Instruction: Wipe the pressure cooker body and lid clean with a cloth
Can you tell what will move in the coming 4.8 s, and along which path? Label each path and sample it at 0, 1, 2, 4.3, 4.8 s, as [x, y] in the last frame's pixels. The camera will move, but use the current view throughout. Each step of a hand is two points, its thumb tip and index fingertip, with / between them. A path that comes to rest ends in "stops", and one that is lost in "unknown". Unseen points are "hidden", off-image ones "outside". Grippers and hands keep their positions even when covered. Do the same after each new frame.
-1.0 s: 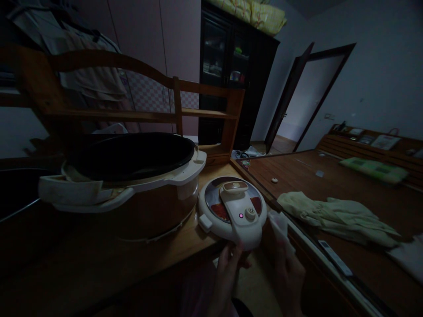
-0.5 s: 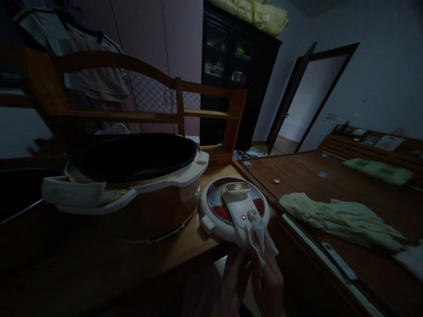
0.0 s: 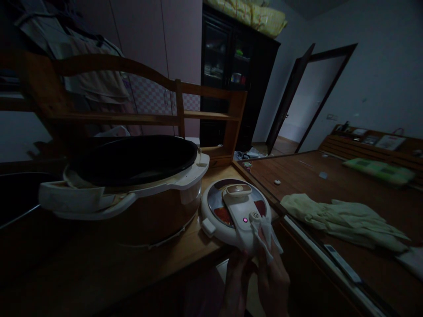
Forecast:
white cleaning cloth: [264, 234] [263, 235] [264, 237] [235, 203] [233, 212]
right hand: [259, 255]/[260, 235] [260, 255]/[261, 236] [260, 256]/[261, 237] [236, 218]/[228, 204] [238, 228]/[228, 208]

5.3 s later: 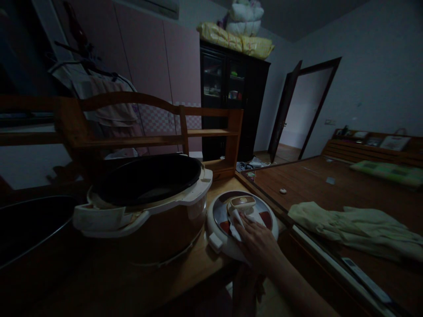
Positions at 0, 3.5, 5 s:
white cleaning cloth: [237, 223] [216, 242] [253, 270]
right hand: [243, 238]/[232, 220] [221, 260]/[206, 242] [268, 287]/[246, 270]

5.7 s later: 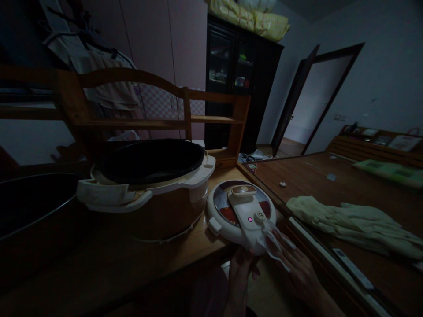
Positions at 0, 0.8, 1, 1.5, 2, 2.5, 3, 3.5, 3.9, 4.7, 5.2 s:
white cleaning cloth: [273, 241] [278, 237] [278, 242] [299, 226] [280, 229] [277, 238] [283, 253] [287, 223] [278, 223] [281, 247] [275, 178]
right hand: [281, 263]/[269, 243] [275, 252]/[274, 232] [279, 256]/[273, 240] [309, 239]/[302, 232] [282, 233]/[274, 227] [278, 242]/[269, 233] [287, 251]/[276, 256] [290, 226]/[279, 227] [280, 230]/[272, 224] [284, 247]/[270, 247] [282, 182]/[272, 191]

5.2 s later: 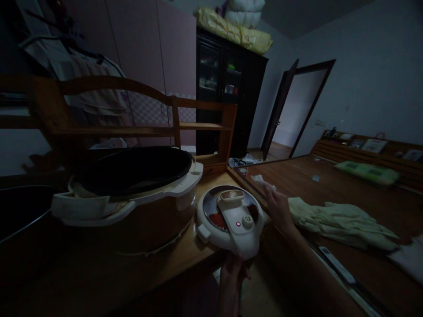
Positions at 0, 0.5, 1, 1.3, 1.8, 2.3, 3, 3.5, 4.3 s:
white cleaning cloth: [260, 182] hidden hidden hidden hidden hidden [267, 192] [275, 218] [243, 247]
left hand: [243, 254]/[243, 251] [241, 252]/[247, 250] [235, 252]/[247, 256] [224, 245]/[241, 252] [227, 256]/[233, 264] [218, 248]/[227, 250] [206, 256]/[218, 250] [226, 247]/[214, 225] [224, 248]/[213, 224]
right hand: [266, 186]/[258, 195] [224, 197]/[229, 195] [223, 198]/[232, 194] [224, 193]/[234, 192] [227, 196]/[238, 196] [226, 192]/[238, 193] [267, 190]/[268, 189] [272, 230]/[271, 219] [238, 269]/[236, 245]

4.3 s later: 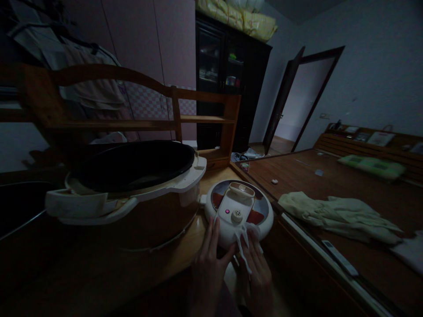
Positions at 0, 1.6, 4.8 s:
white cleaning cloth: [249, 242] [274, 206] hidden
right hand: [244, 264]/[242, 241] [273, 210]/[266, 212] unknown

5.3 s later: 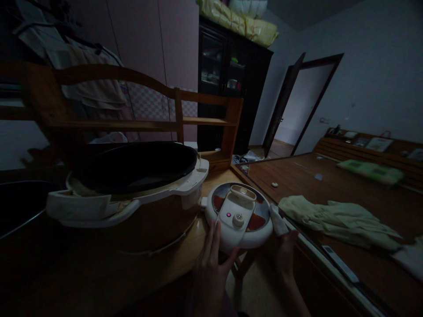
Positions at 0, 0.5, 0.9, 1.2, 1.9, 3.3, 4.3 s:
white cleaning cloth: hidden hidden [272, 217] [271, 218] [274, 223] [232, 212] [254, 217]

